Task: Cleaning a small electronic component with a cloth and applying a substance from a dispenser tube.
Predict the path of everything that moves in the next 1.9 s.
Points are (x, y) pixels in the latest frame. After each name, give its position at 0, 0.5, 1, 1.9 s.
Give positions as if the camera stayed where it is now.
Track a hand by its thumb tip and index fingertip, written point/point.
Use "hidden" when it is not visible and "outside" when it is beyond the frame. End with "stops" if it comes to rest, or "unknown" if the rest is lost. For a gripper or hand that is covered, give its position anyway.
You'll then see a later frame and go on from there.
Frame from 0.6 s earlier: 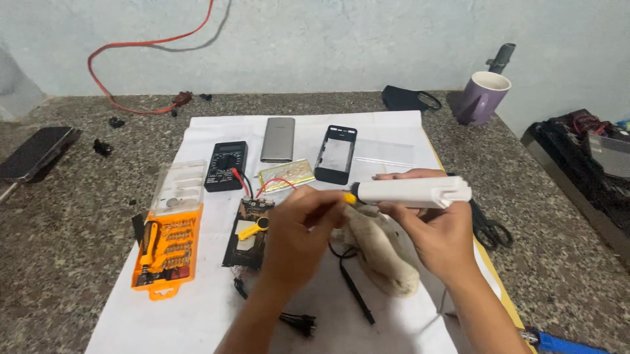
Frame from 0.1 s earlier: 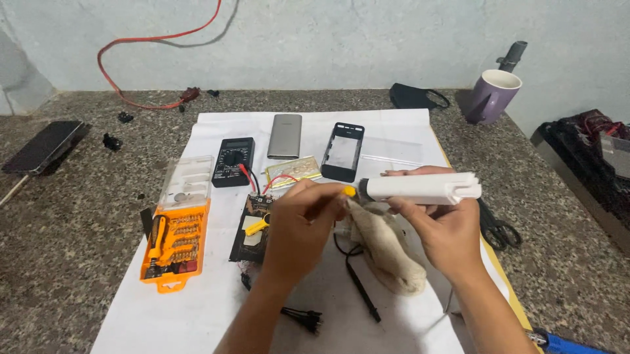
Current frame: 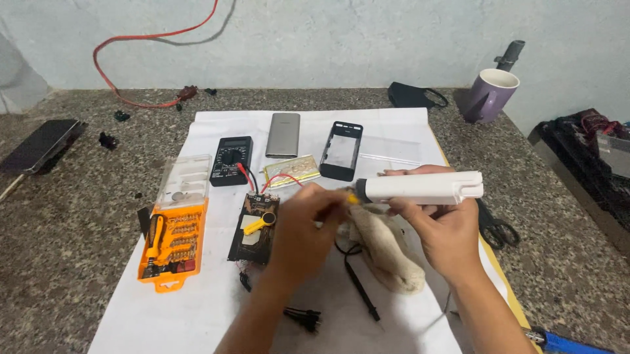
right hand: (393, 202)/(412, 177) (389, 202)/(408, 178) (376, 201)/(390, 182) (383, 207)/(395, 178)

